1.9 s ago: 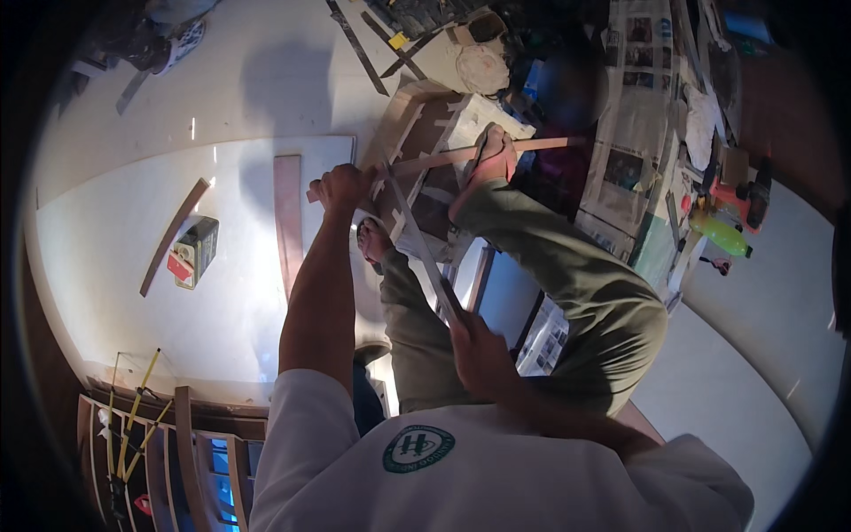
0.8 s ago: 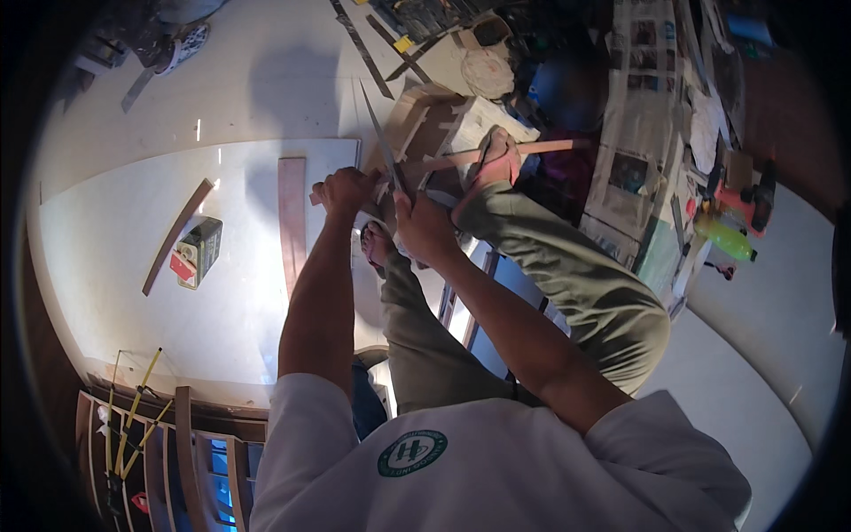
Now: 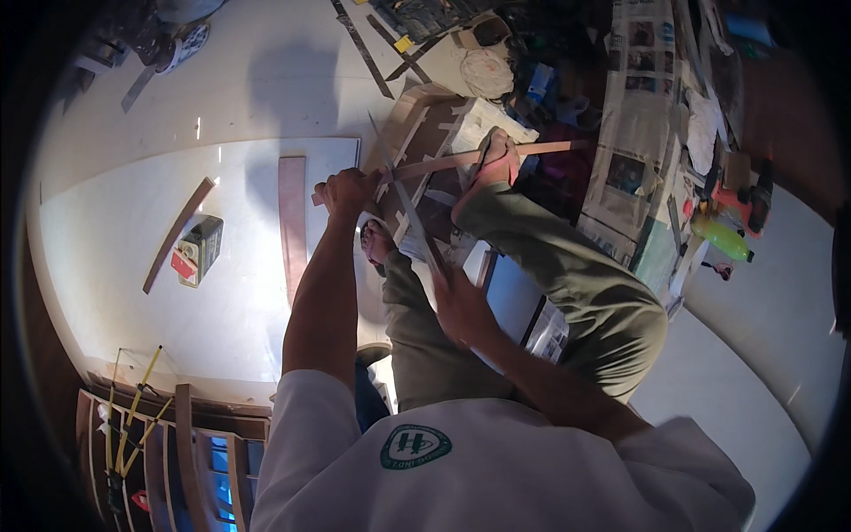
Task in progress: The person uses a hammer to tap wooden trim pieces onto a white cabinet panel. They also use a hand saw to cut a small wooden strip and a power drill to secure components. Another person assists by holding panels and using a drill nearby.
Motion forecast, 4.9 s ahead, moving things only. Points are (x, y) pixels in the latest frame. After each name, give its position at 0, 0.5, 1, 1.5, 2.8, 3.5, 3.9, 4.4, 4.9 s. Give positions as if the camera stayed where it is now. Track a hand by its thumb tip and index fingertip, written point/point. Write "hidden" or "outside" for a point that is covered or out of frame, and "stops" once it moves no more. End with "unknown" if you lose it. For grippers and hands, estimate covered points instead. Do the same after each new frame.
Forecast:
hand saw with wooden handle: (408, 207) (405, 193) (402, 187) (393, 164) (409, 270) (399, 199) (519, 173) (499, 170) (694, 169)
long thin wooden strip: (481, 156) (487, 155) (487, 157) (489, 157) (487, 155) (487, 155) (479, 162) (459, 68) (587, 114)
short wooden piece: (346, 189) (348, 188) (347, 189) (349, 188) (315, 217) (297, 180) (402, 175) (466, 150) (532, 129)
left hand: (381, 173)/(363, 184) (383, 173)/(363, 186) (383, 172)/(364, 184) (386, 171)/(365, 183) (335, 192)/(325, 212) (321, 173)/(305, 184) (428, 186)/(419, 175) (422, 147)/(404, 144) (552, 136)/(530, 127)
right hand: (427, 287)/(435, 273) (426, 269)/(434, 261) (420, 255)/(425, 246) (411, 226)/(416, 226) (430, 309)/(434, 291) (439, 261)/(442, 253) (533, 288)/(534, 274) (515, 308)/(520, 276) (678, 280)/(680, 260)

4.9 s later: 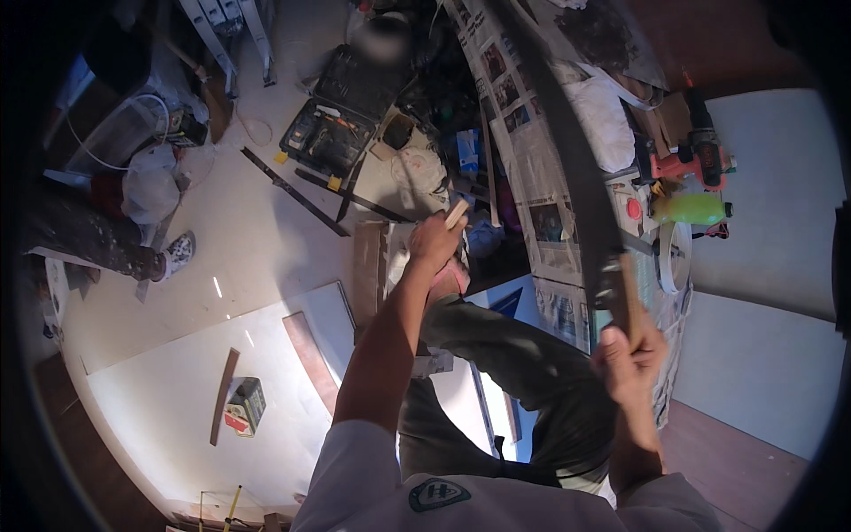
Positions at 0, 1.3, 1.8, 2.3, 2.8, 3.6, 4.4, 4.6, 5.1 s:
hand saw with wooden handle: (585, 186) (702, 452) (686, 445) (691, 452) stops
short wooden piece: (447, 223) (261, 361) (254, 351) (268, 312) (293, 376) (327, 453) (393, 465) (407, 465) (376, 462)
left hand: (465, 221)/(447, 220) (278, 365)/(263, 371) (274, 355)/(256, 355) (287, 322)/(269, 313) (308, 381)/(291, 381) (331, 460)/(333, 457) (400, 470)/(406, 464) (417, 458)/(391, 459) (383, 465)/(384, 463)
right hand: (603, 331)/(611, 297) (605, 454)/(629, 439) (595, 446)/(611, 436) (585, 426)/(597, 418) (601, 429)/(612, 422) (574, 336)/(580, 304) (488, 256)/(547, 173) (488, 264)/(541, 183) (484, 310)/(546, 229)

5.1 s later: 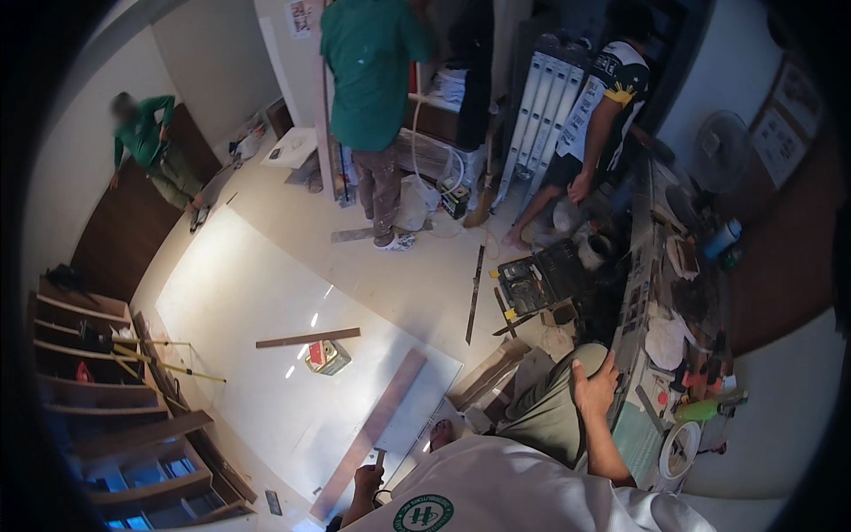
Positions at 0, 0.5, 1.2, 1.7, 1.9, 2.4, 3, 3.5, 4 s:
short wooden piece: (378, 464) (384, 424) (376, 401) (378, 399) (358, 400) (394, 418) (429, 418) hidden hidden
left hand: (381, 469)/(378, 472) (386, 417)/(384, 436) (388, 406)/(376, 412) (383, 399)/(374, 408) (361, 403)/(362, 394) (402, 416)/(397, 414) (430, 432)/(419, 424) (449, 479)/(447, 467) (478, 449)/(478, 444)
right hand: (577, 365)/(616, 352) (587, 391)/(626, 385) (587, 409)/(619, 405) (587, 473)/(603, 471) (573, 486)/(590, 480) (574, 489)/(589, 481) (579, 483)/(597, 480) (540, 521)/(545, 520) (450, 528)/(438, 530)

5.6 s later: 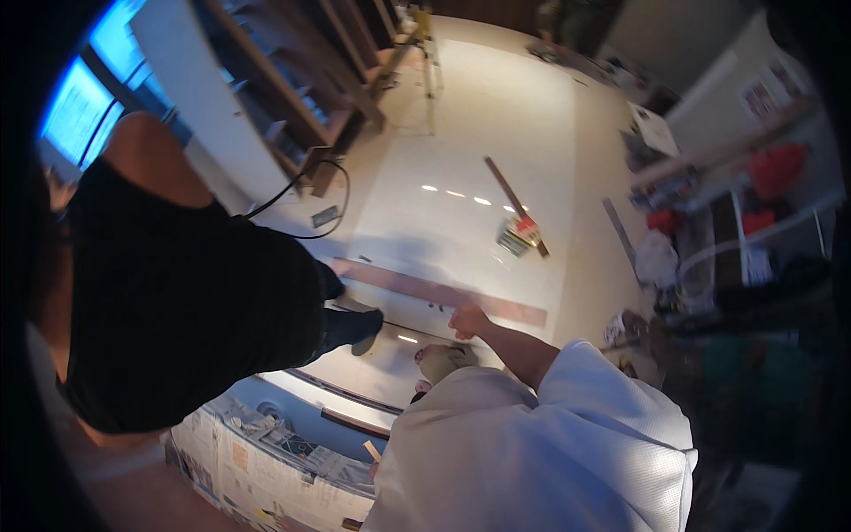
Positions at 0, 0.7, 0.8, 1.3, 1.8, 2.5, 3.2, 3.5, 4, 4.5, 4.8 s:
short wooden piece: (375, 455) (371, 389) (371, 373) (434, 321) (494, 269) (658, 300) (681, 224) (658, 210) hidden hidden hidden
left hand: (383, 451)/(383, 457) (402, 380)/(395, 382) (401, 371)/(394, 374) (377, 332)/(370, 332) (490, 279)/(485, 276) (660, 307)/(651, 299) (683, 228)/(674, 221) (659, 215)/(648, 207) (652, 198)/(650, 197) (703, 232)/(701, 233) (690, 257)/(688, 259)
right hand: (448, 328)/(450, 329) (548, 399)/(549, 392) (549, 403)/(551, 398) (509, 431)/(514, 435) (510, 430)/(511, 428) (620, 406)/(618, 405) (647, 350)/(643, 354) (645, 333)/(641, 337) (642, 281)/(638, 284) (657, 294)/(654, 294) (627, 291)/(624, 290)

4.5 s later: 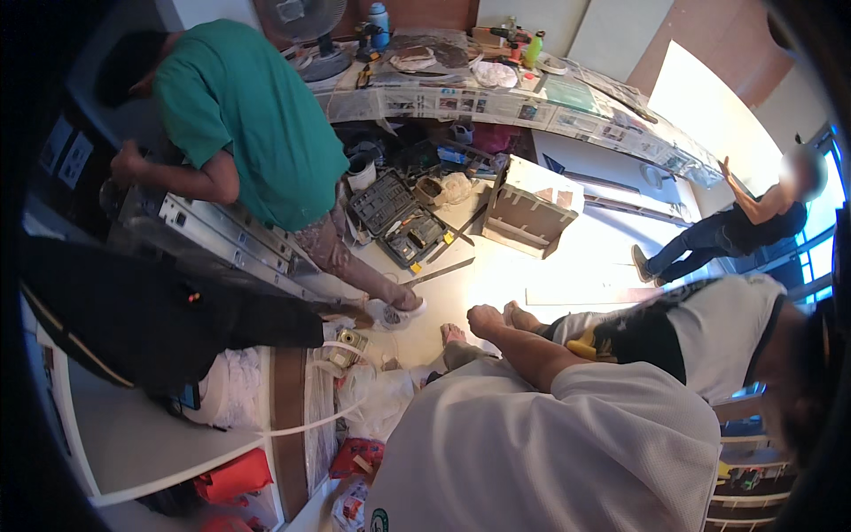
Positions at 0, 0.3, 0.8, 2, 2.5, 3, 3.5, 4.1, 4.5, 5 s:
short wooden piece: hidden hidden hidden (418, 93) (399, 74) (396, 36) (401, 24) (406, 86) (419, 125) (422, 201)
dark stained sheet: (439, 56) (439, 56) (439, 56) (439, 56) (438, 47) (425, 33) (432, 42) (439, 52) stops
left hand: (334, 449)/(331, 449) (367, 404)/(363, 402) (402, 310)/(397, 307) (429, 83)/(427, 95) (408, 65)/(404, 69) (409, 30)/(406, 31) (411, 10)/(408, 11) (416, 79)/(412, 83) (427, 118)/(426, 122) (427, 194)/(427, 197)
right hand: (474, 322)/(473, 323) (515, 318)/(514, 320) (529, 274)/(543, 276) (514, 228)/(516, 232) (555, 257)/(558, 255) (529, 254)/(529, 250) (519, 242)/(518, 243) (512, 108)/(517, 115) (491, 89)/(493, 95) (480, 77)/(482, 77)

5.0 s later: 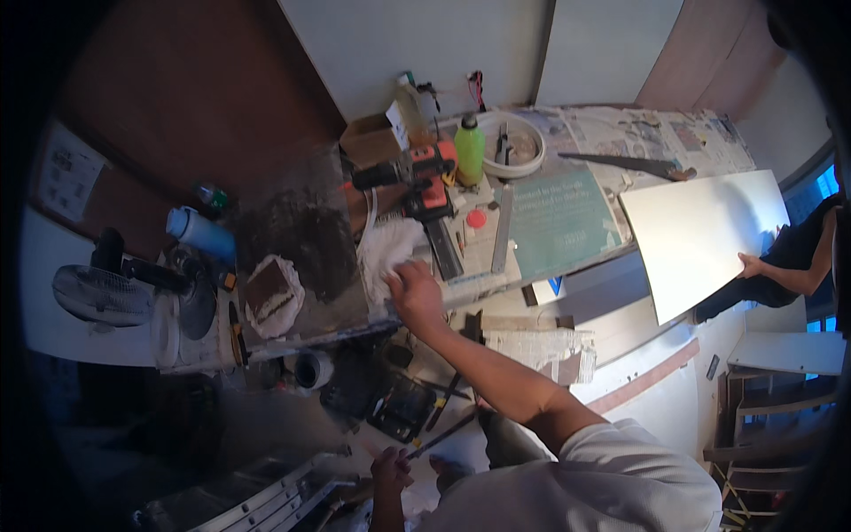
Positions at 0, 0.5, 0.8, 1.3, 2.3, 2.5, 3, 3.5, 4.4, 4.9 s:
round white cloth: (388, 253) (360, 246) (377, 232) (408, 249) hidden hidden hidden hidden hidden hidden
left hand: (393, 452)/(395, 449) (382, 456)/(384, 454) (388, 463)/(395, 464) (387, 469)/(396, 481) (445, 512)/(440, 521) (446, 513)/(442, 522) (443, 513)/(437, 520) (431, 512)/(428, 524) (424, 500)/(421, 512) (422, 496)/(421, 511)
right hand: (391, 282)/(395, 272) (359, 304)/(354, 275) (361, 270)/(373, 260) (424, 299)/(434, 299) (497, 460)/(518, 445) (504, 465)/(525, 446) (461, 413)/(468, 411) (428, 312)/(439, 309) (428, 288)/(430, 288) (425, 302)/(417, 306)

